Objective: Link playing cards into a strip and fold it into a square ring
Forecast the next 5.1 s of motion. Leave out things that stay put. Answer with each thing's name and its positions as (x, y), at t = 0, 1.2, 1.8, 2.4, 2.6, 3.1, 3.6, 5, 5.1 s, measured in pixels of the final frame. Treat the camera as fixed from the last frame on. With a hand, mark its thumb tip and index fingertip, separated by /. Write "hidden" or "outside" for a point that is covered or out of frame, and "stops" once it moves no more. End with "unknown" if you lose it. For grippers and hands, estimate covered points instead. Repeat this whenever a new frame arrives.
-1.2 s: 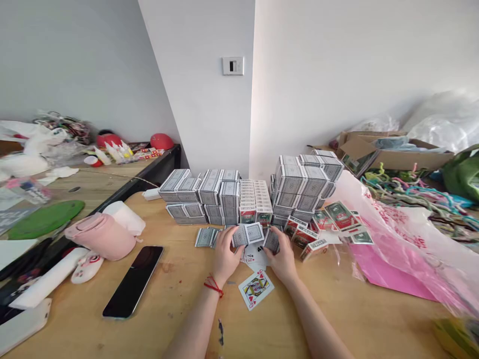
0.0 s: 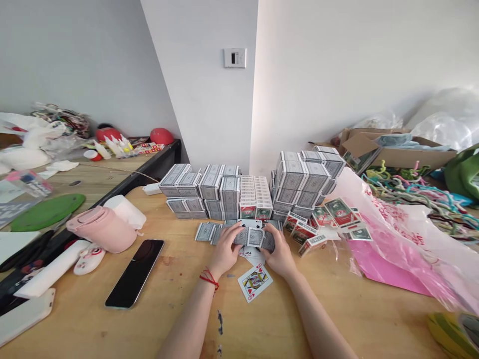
strip of linked grey-backed playing cards: (252, 237) (247, 243) (248, 244) (248, 245) (247, 244) (241, 232) (235, 228) (232, 229) (232, 230)
folded grey-backed playing card: (268, 241) (261, 248) (259, 249) (258, 249) (260, 247) hidden hidden hidden hidden
left hand: (238, 245)/(246, 229) (237, 235)/(235, 225) (242, 237)/(242, 229) (239, 237)/(242, 233) (248, 244)/(244, 232) (240, 236)/(229, 226) (233, 231)/(222, 224) (228, 229)/(219, 222) (228, 229)/(219, 222)
right hand: (266, 249)/(266, 227) (257, 255)/(260, 231) (254, 257)/(257, 231) (253, 256)/(257, 237) (255, 255)/(258, 237) (274, 238)/(271, 232) (257, 236)/(251, 228) (264, 233)/(265, 232) (262, 235)/(263, 233)

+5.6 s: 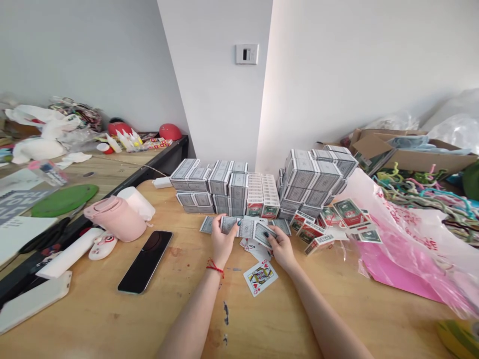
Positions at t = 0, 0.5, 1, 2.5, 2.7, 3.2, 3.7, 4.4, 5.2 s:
strip of linked grey-backed playing cards: (239, 226) (241, 229) (243, 233) (250, 231) (245, 229) (236, 242) (236, 241) (238, 244) (240, 244)
folded grey-backed playing card: (263, 234) (264, 237) (266, 240) (267, 238) (263, 238) (244, 259) (242, 258) (244, 260) (246, 262)
queen of hearts playing card: (260, 277) (260, 277) (260, 277) (260, 277) (260, 277) (248, 290) (246, 295) stops
left hand: (236, 224)/(226, 216) (238, 226)/(227, 216) (241, 228)/(231, 219) (239, 227)/(233, 215) (229, 223)/(230, 213) (222, 216)/(226, 208) (219, 215)/(231, 213) (224, 216)/(235, 216) (229, 219)/(237, 218)
right hand: (266, 234)/(264, 231) (268, 237)/(265, 234) (268, 238)/(266, 238) (271, 234)/(270, 235) (265, 237)/(263, 237) (244, 259)/(242, 257) (242, 259)/(242, 257) (241, 262)/(241, 260) (242, 263)/(240, 254)

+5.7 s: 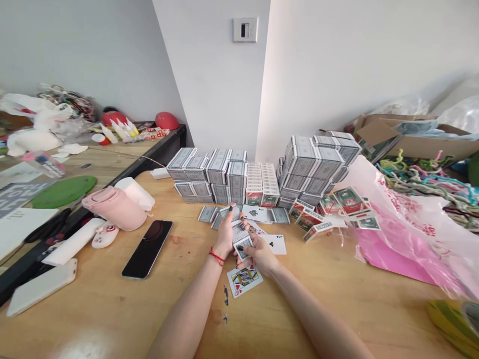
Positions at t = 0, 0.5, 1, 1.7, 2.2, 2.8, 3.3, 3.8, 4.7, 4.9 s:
strip of linked grey-backed playing cards: (239, 232) (240, 232) (240, 233) (234, 229) (234, 232) (240, 230) (239, 226) (238, 223) (242, 217) (241, 215)
left hand: (234, 210)/(235, 205) (235, 210)/(235, 204) (233, 211)/(235, 204) (234, 217)/(228, 203) (235, 216)/(234, 205) (241, 220)/(244, 211) (232, 211)/(236, 207) (233, 213)/(241, 212) (247, 220)/(253, 216) (247, 219)/(252, 218)
right hand: (240, 248)/(240, 240) (240, 248)/(241, 239) (242, 243)/(241, 240) (244, 246)/(237, 237) (242, 249)/(233, 249) (243, 242)/(244, 239) (247, 242)/(243, 239) (250, 245)/(242, 235) (256, 233)/(254, 231) (254, 230)/(254, 230)

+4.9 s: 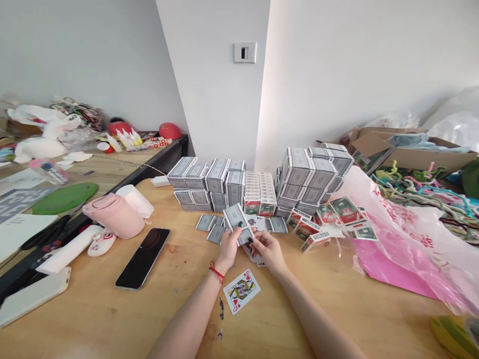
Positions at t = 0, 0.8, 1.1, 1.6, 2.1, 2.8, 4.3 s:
strip of linked grey-backed playing cards: (239, 223) (254, 218) (257, 220) (258, 220) (257, 218) (247, 223) (241, 218)
folded grey-backed playing card: hidden hidden hidden hidden hidden (259, 228) (271, 223)
left hand: (244, 228)/(250, 227) (253, 236)/(251, 241) (254, 237)/(253, 245) (253, 237)/(251, 249) (251, 236)/(250, 249) (243, 230)/(250, 226) (234, 224)/(245, 221)
right hand: (252, 239)/(252, 240) (257, 236)/(259, 245) (256, 237)/(260, 245) (258, 234)/(259, 246) (259, 234)/(258, 246) (263, 233)/(263, 241) (281, 224)/(277, 230)

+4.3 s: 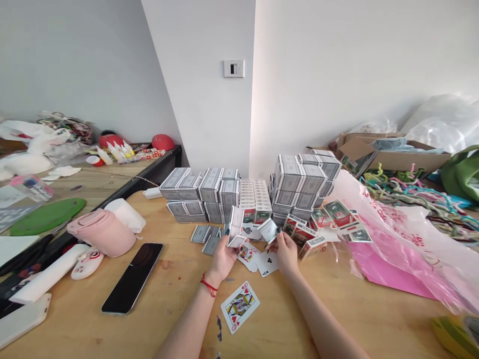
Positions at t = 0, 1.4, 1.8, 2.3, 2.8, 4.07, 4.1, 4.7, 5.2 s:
strip of linked grey-backed playing cards: (237, 227) (239, 228) (239, 228) (244, 229) (248, 233) stops
folded grey-backed playing card: (267, 230) (260, 235) (261, 237) (258, 240) (259, 238) hidden hidden hidden hidden
left hand: (230, 234)/(241, 231) (235, 236)/(241, 231) (231, 234)/(240, 231) (238, 237)/(244, 238) (243, 238)/(249, 243) (242, 240)/(244, 235) stops
right hand: (278, 231)/(274, 237) (265, 238)/(264, 235) (264, 240)/(263, 235) (260, 244)/(258, 239) (262, 242)/(260, 238) (254, 246)/(258, 240) stops

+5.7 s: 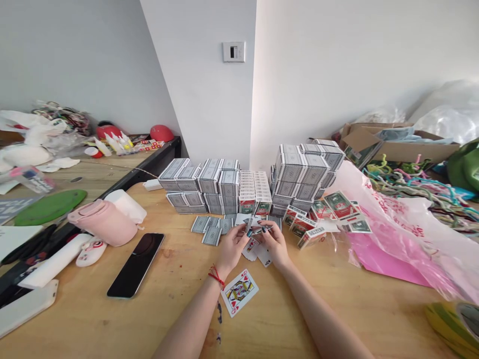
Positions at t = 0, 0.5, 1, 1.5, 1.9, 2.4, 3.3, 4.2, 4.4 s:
right hand: (265, 230)/(262, 225) (265, 230)/(269, 218) (264, 230)/(267, 220) (261, 231)/(265, 221) (260, 233)/(263, 221) (262, 232)/(265, 217) (265, 231)/(265, 218) (259, 236)/(261, 222) (259, 236)/(261, 222)

